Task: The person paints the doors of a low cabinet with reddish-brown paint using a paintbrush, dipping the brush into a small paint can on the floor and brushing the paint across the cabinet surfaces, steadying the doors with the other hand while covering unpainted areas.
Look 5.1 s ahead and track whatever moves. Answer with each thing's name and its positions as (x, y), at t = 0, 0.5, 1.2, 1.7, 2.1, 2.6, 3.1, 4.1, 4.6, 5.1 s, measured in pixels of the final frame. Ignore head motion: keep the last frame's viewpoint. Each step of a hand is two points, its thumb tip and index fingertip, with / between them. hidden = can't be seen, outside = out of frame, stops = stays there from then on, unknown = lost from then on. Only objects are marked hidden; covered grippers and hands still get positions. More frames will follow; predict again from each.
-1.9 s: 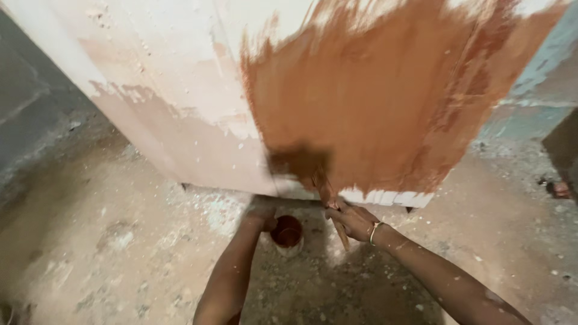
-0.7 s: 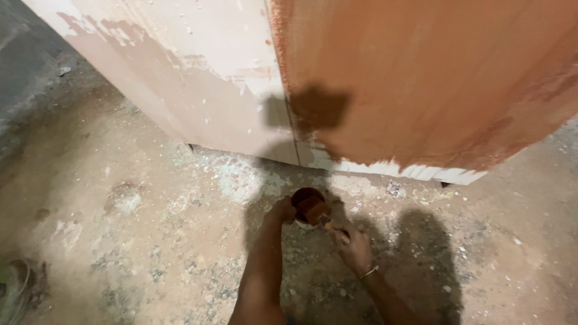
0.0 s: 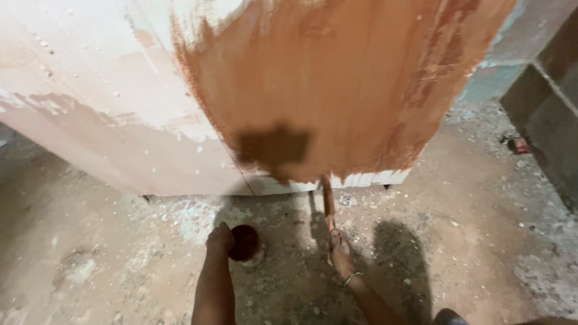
wooden-handled paintbrush: (330, 215) (374, 204) (357, 211) (384, 206) (411, 204) (358, 217) (415, 203) (364, 215) (456, 159) (442, 181)
left hand: (239, 229)/(230, 222) (322, 167)/(321, 166) (336, 176)/(323, 160) (332, 196)/(332, 166) (332, 202)/(329, 171) (328, 199)/(320, 168) (328, 202)/(320, 170) (333, 204)/(315, 175) (370, 188)/(352, 155) (353, 189)/(334, 159)
right hand: (329, 217)/(322, 225) (375, 199)/(373, 189) (359, 216)/(356, 203) (380, 204)/(380, 193) (413, 190)/(405, 193) (356, 208)/(346, 209) (412, 187)/(404, 193) (359, 210)/(361, 192) (448, 180)/(461, 154) (437, 191)/(448, 171)

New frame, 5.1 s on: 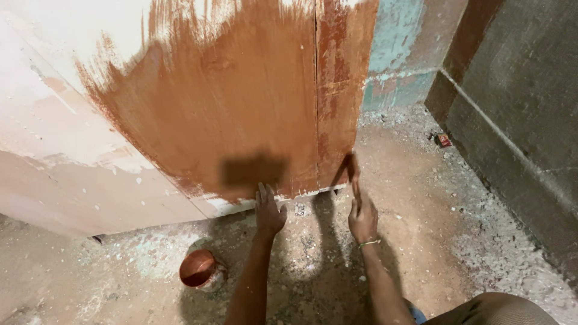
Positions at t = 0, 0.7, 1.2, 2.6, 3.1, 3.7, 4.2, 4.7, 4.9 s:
wooden-handled paintbrush: (355, 183) (350, 200) (255, 227) (249, 240) (299, 214) (353, 204) (299, 220) (277, 224) (252, 246)
left hand: (288, 201)/(267, 175) (273, 206)/(250, 182) (240, 206)/(222, 187) (248, 212)/(233, 192) (249, 209)/(232, 189) (267, 203)/(253, 183) (273, 200)/(259, 181) (267, 202)/(254, 181) (253, 204)/(237, 182)
right hand: (352, 192)/(359, 173) (343, 194)/(356, 185) (254, 220)/(256, 203) (238, 227)/(242, 206) (290, 210)/(300, 198) (339, 197)/(355, 180) (290, 216)/(297, 199) (272, 219)/(270, 202) (242, 245)/(239, 223)

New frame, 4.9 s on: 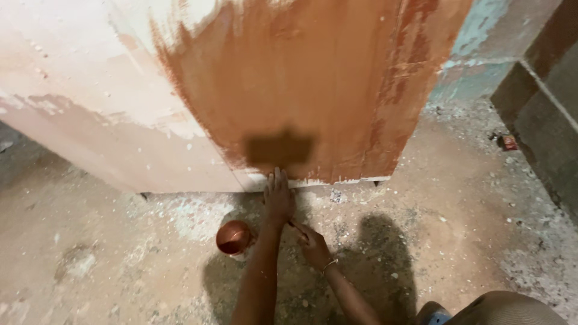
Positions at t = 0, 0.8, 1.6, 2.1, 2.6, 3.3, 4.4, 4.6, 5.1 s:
wooden-handled paintbrush: (295, 227) (228, 238) (270, 211) (306, 208) (295, 209) (252, 200) (254, 206) (234, 189) (254, 209)
left hand: (296, 185)/(283, 160) (217, 185)/(200, 164) (243, 187)/(230, 164) (242, 175)/(230, 158) (232, 170)/(227, 159) (219, 168)/(220, 160) stops
right hand: (285, 224)/(284, 202) (234, 239)/(225, 243) (270, 222)/(278, 206) (299, 213)/(310, 203) (289, 219)/(299, 205) (257, 222)/(263, 202) (261, 218)/(260, 200) (244, 211)/(239, 190) (260, 218)/(257, 200)

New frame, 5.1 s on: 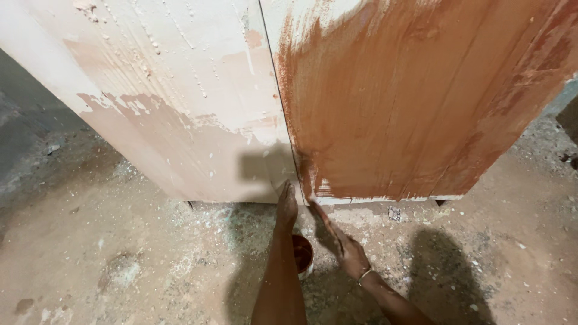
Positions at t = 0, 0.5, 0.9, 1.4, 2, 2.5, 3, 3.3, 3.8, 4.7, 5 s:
wooden-handled paintbrush: (326, 224) (330, 228) (339, 198) (349, 207) (347, 212) (343, 225) (338, 223) (337, 234) (395, 228) (351, 229) (356, 228)
right hand: (333, 235)/(328, 215) (339, 243)/(331, 217) (347, 223)/(346, 202) (357, 227)/(356, 207) (356, 230)/(351, 206) (356, 244)/(344, 217) (350, 240)/(341, 216) (345, 240)/(343, 219) (394, 233)/(398, 227) (352, 242)/(354, 227) (359, 240)/(360, 223)

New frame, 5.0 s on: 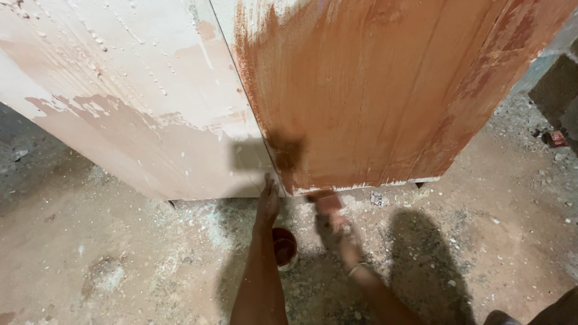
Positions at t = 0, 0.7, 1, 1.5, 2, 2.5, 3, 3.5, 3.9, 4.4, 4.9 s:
wooden-handled paintbrush: (334, 216) (314, 227) (401, 212) (318, 216) (330, 199) (315, 211) (312, 199) (307, 168) (311, 172) (312, 195) (314, 164)
left hand: (277, 176)/(269, 165) (280, 175)/(273, 169) (280, 176)/(273, 168) (279, 175)/(272, 168) (279, 174)/(270, 166) (275, 169)/(271, 165) (274, 168)/(270, 166) (270, 167)/(273, 168) (269, 166)/(273, 173) (270, 163)/(273, 170) (251, 160)/(251, 158)
right hand: (338, 228)/(338, 210) (326, 241)/(322, 220) (394, 215)/(404, 211) (331, 236)/(332, 216) (339, 228)/(341, 207) (320, 219)/(313, 201) (319, 213)/(314, 191) (318, 185)/(312, 166) (324, 189)/(316, 167) (319, 205)/(306, 185) (319, 179)/(317, 173)

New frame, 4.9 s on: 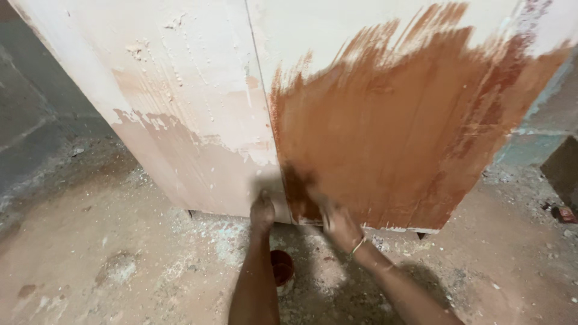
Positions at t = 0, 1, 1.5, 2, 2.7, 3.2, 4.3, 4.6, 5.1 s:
wooden-handled paintbrush: (318, 197) (577, 43) (506, 99) (532, 67) (475, 86) (442, 124) (420, 177) (457, 104) (427, 152)
left hand: (265, 184)/(267, 184) (419, 130)/(406, 87) (425, 145)/(411, 105) (398, 143)/(379, 105) (389, 146)/(370, 110) (390, 146)/(368, 110) (381, 146)/(362, 112) stops
right hand: (320, 211)/(320, 206) outside (501, 142)/(499, 116) (508, 120)/(507, 99) (467, 133)/(458, 114) (449, 149)/(432, 132) (425, 188)/(411, 179) (457, 143)/(444, 124) (440, 172)/(421, 157)

